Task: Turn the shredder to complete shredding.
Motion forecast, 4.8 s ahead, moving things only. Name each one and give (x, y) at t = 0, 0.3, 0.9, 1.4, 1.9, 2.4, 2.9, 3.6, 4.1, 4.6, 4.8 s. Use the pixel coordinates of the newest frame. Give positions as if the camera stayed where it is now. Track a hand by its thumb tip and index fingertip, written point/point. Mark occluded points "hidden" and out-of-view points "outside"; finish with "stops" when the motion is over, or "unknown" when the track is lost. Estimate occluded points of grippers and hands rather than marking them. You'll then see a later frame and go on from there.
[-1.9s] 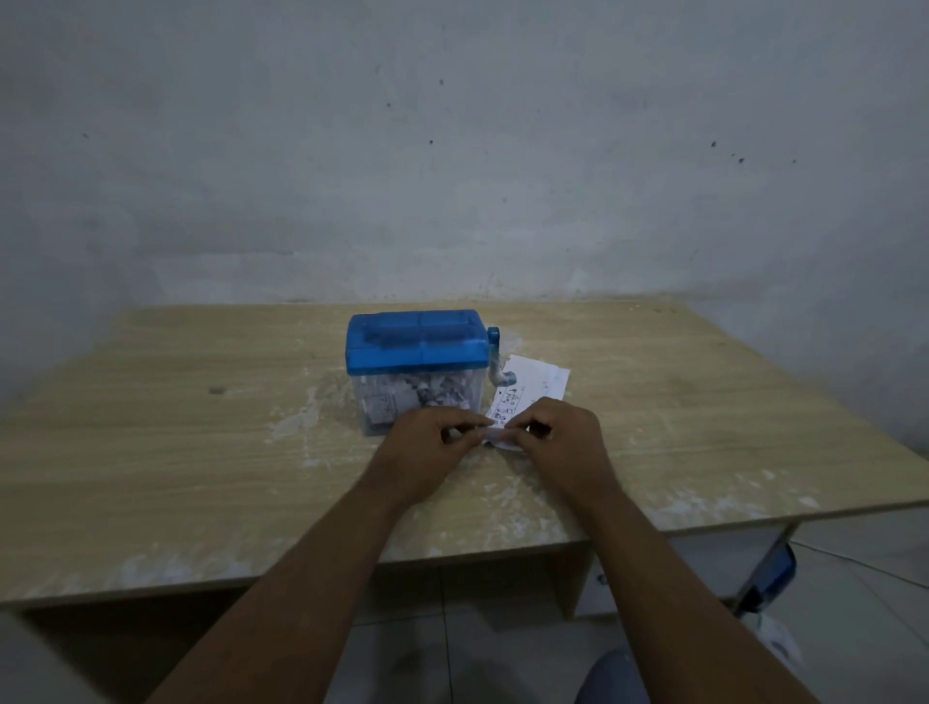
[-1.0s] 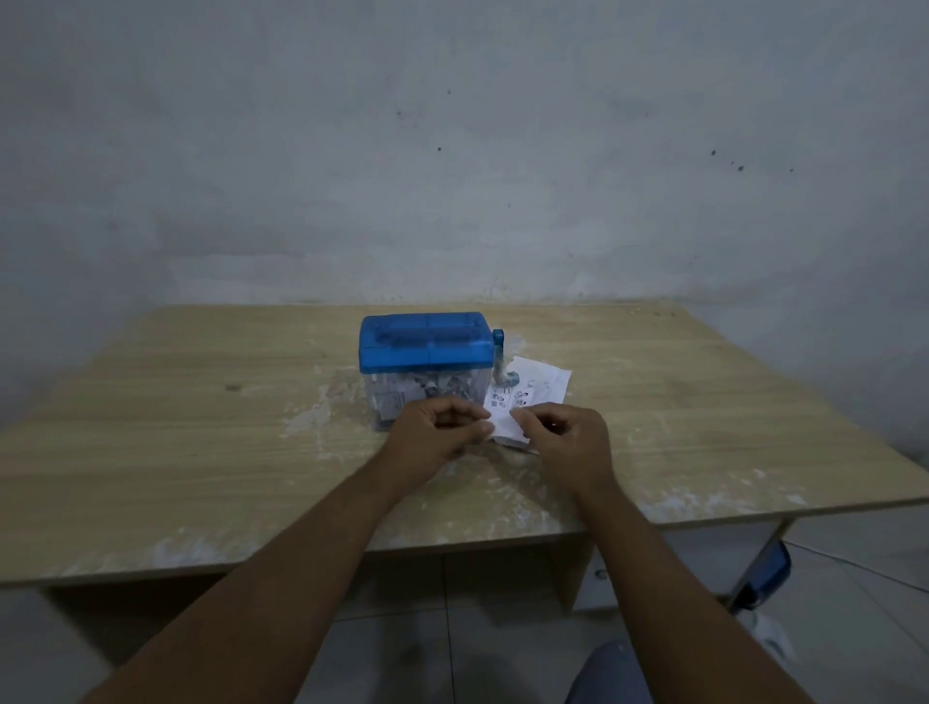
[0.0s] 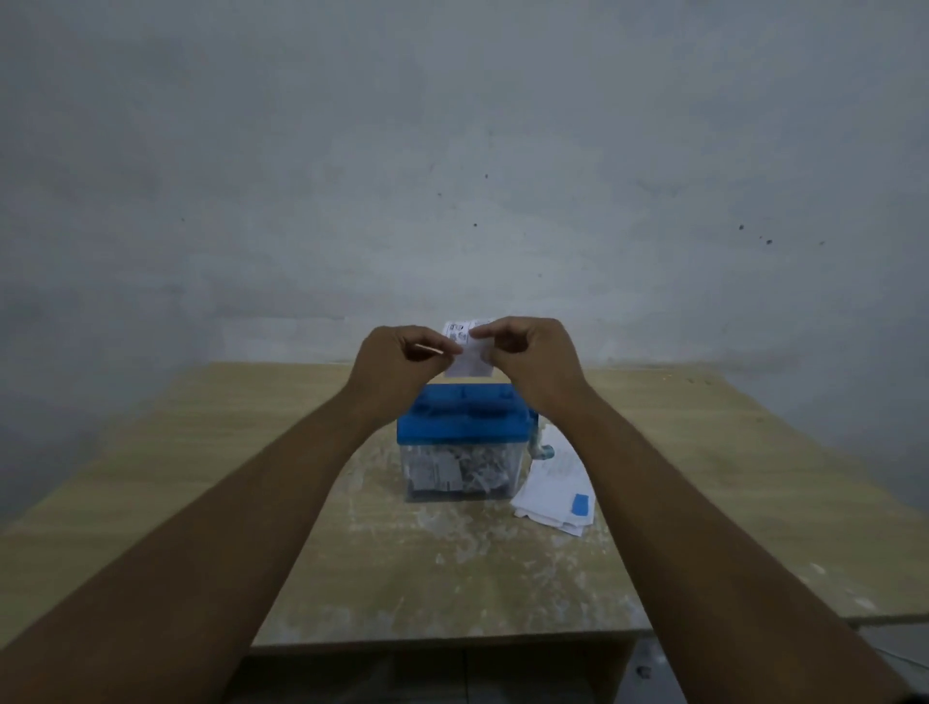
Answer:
white paper slip with dark writing: (469, 350) (456, 372) (456, 384) (458, 383) (461, 390) (464, 387) (466, 388) (473, 388) (479, 377) (484, 369) (487, 370)
left hand: (449, 357)/(457, 350) (443, 383)/(452, 374) (471, 409)/(461, 386) (472, 408)/(463, 397) (471, 412)/(468, 401) (474, 409)/(472, 398) (474, 407)/(473, 399) (480, 417)/(474, 401) stops
right hand: (490, 351)/(476, 334) (477, 380)/(466, 371) (537, 385)/(518, 379) (562, 440)/(551, 453) (552, 361)/(547, 367) (544, 434)/(538, 444) (564, 414)/(555, 429) (547, 433)/(540, 441) (568, 402)/(549, 414) (538, 398)/(539, 412) (550, 444)/(542, 455)

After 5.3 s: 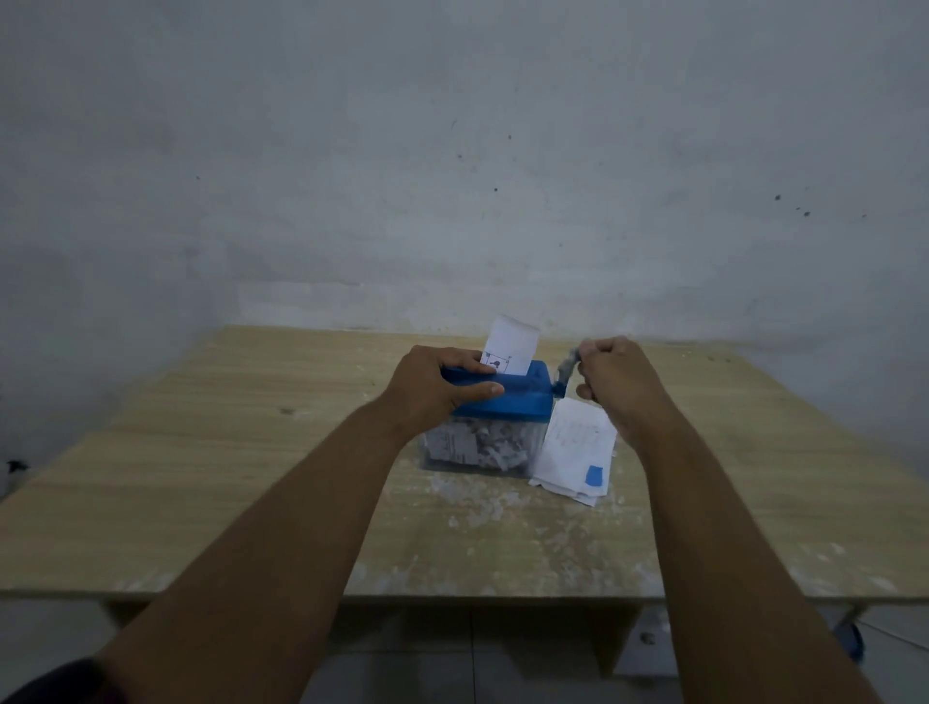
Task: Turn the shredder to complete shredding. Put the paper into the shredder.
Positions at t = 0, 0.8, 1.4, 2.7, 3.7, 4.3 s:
white paper slip with dark writing: (509, 345) (512, 359) (512, 369) hidden hidden hidden
white paper slip with faint writing: (575, 447) (575, 447) (575, 447) (575, 447) (601, 458) (609, 471)
left hand: (497, 387)/(492, 369) (497, 390)/(491, 373) (495, 389)/(491, 372) (499, 390)/(491, 374) (541, 476)/(517, 515) (538, 449)/(545, 478)
right hand: (584, 341)/(562, 360) (583, 410)/(574, 428) (563, 353)/(567, 375) (565, 409)/(567, 426) (562, 475)/(562, 470) (556, 486)/(562, 481)

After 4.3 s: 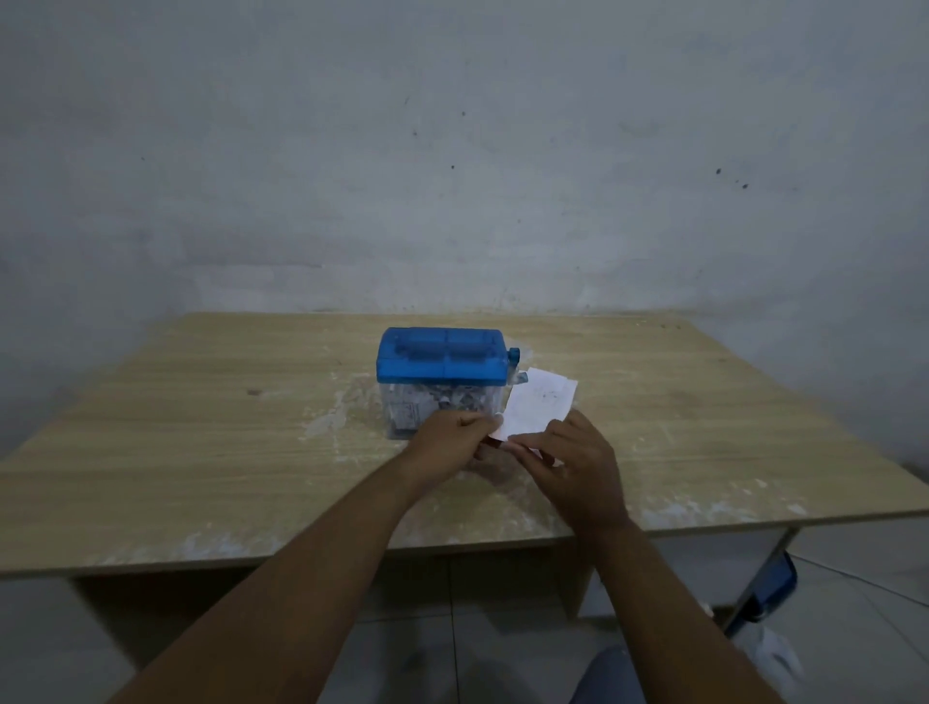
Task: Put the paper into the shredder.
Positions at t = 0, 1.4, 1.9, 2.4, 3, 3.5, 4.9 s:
white paper slip with faint writing: (534, 405) (442, 308) (438, 315) stops
left hand: (496, 411)/(504, 438) (422, 326)/(408, 309) (457, 348)/(449, 327) (456, 350)/(447, 335) (457, 352)/(449, 341) (453, 353)/(445, 338) (457, 352)/(451, 331)
right hand: (513, 443)/(519, 439) (476, 324)/(457, 300) (484, 316)/(477, 291) (526, 373)/(515, 370) (543, 340)/(537, 354) (523, 282)/(520, 311) (478, 319)/(470, 326)

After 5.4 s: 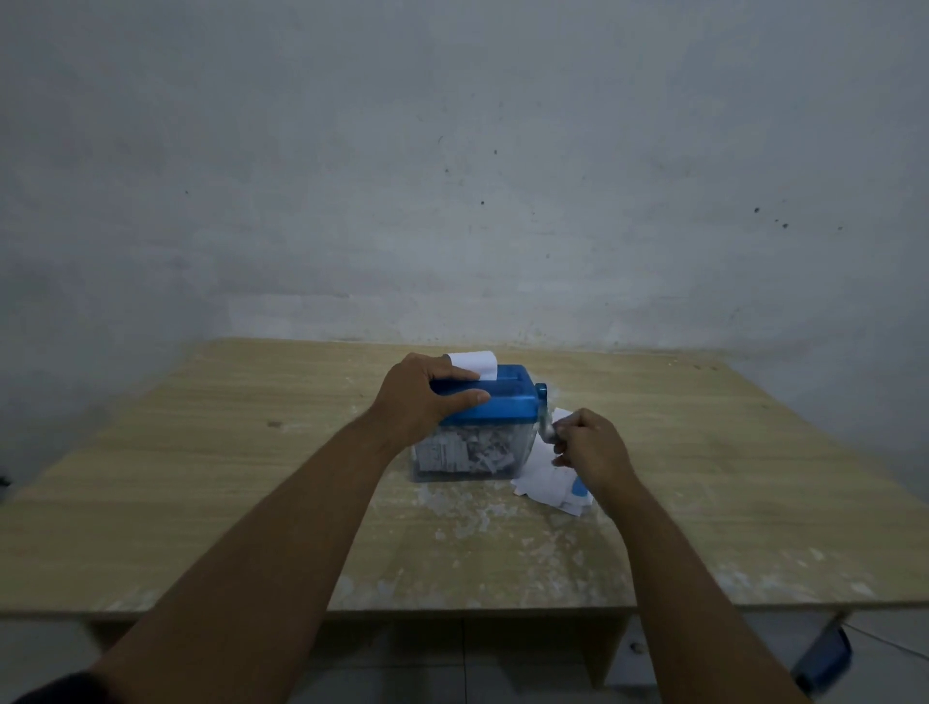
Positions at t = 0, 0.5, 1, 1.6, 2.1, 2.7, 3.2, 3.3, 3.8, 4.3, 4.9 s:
white paper slip with faint writing: (473, 366) (480, 370) (480, 371) (479, 370) (480, 369) (484, 370) (485, 369) (484, 369) (488, 369) (492, 353) (499, 348)
right hand: (565, 434)/(556, 439) (561, 332)/(556, 354) (544, 396)/(550, 401) (577, 377)/(569, 382) (540, 394)/(535, 395) (579, 383)/(566, 393) (546, 359)/(547, 379) (551, 367)/(548, 383) (564, 442)/(562, 460) (565, 337)/(557, 362) (561, 442)/(555, 461)

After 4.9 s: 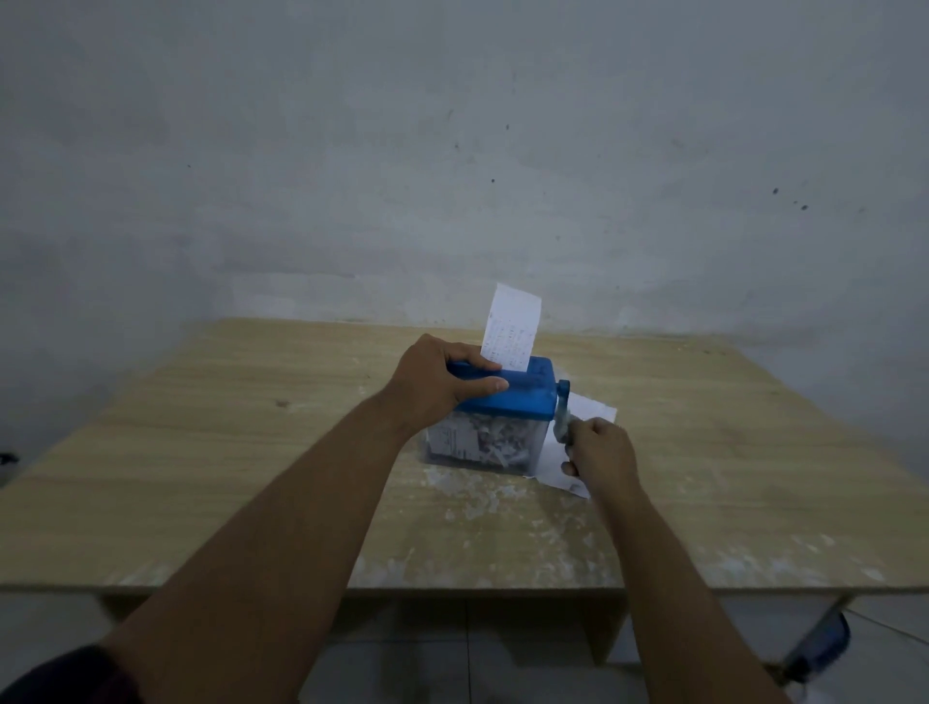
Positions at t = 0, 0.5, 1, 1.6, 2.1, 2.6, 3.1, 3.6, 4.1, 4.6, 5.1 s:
white paper slip with faint writing: (511, 328) (513, 331) (517, 337) (516, 342) (519, 353) (520, 362) (519, 362) (519, 368) hidden hidden hidden
right hand: (572, 424)/(565, 443) (594, 346)/(579, 369) (564, 400)/(562, 412) (595, 370)/(573, 382) (568, 389)/(568, 399) (597, 376)/(580, 383) (568, 341)/(570, 355) (600, 389)/(592, 409) (577, 312)/(576, 340) (569, 359)/(571, 369) (579, 419)/(580, 444)

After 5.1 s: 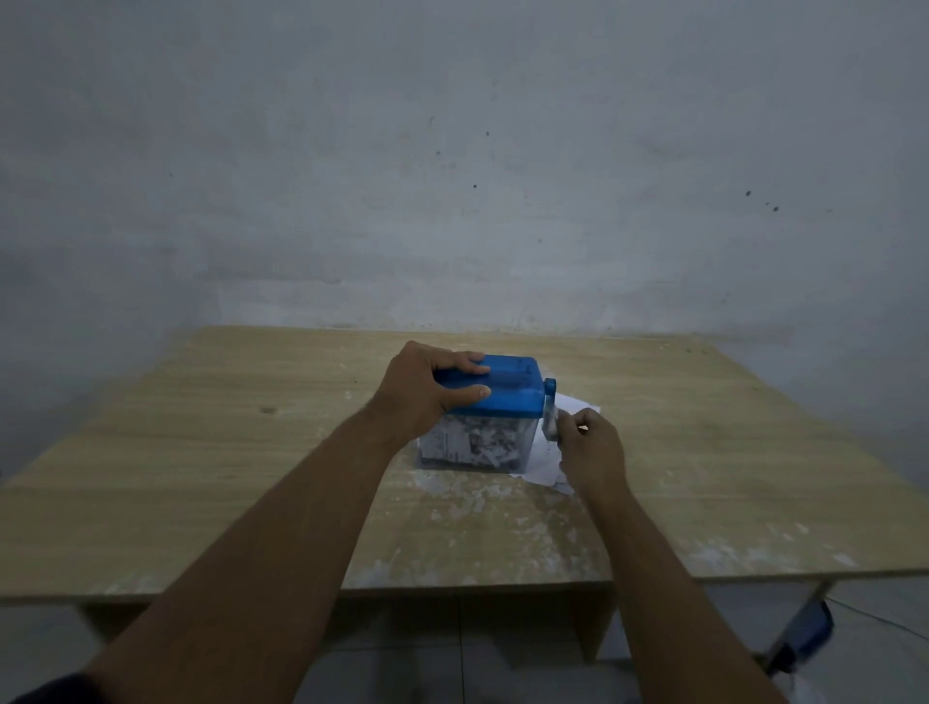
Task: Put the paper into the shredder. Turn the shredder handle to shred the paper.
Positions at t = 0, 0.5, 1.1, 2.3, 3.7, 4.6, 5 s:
hand-crank paper shredder with blue lid: (478, 412) (456, 400) stops
white paper slip with handwriting: (547, 451) (547, 451) (564, 434) (535, 376) (448, 312) (450, 329) (449, 331)
left hand: (486, 392)/(484, 369) (455, 372)/(456, 352) (492, 443)/(510, 442) (502, 405)/(506, 411) (432, 342)/(443, 338) (461, 362)/(453, 342) (460, 363)/(451, 350)
right hand: (561, 418)/(563, 442) (541, 477)/(547, 458) (556, 456)/(552, 459) (542, 333)/(536, 351) (481, 336)/(478, 305) (514, 339)/(506, 332) (541, 404)/(536, 424)

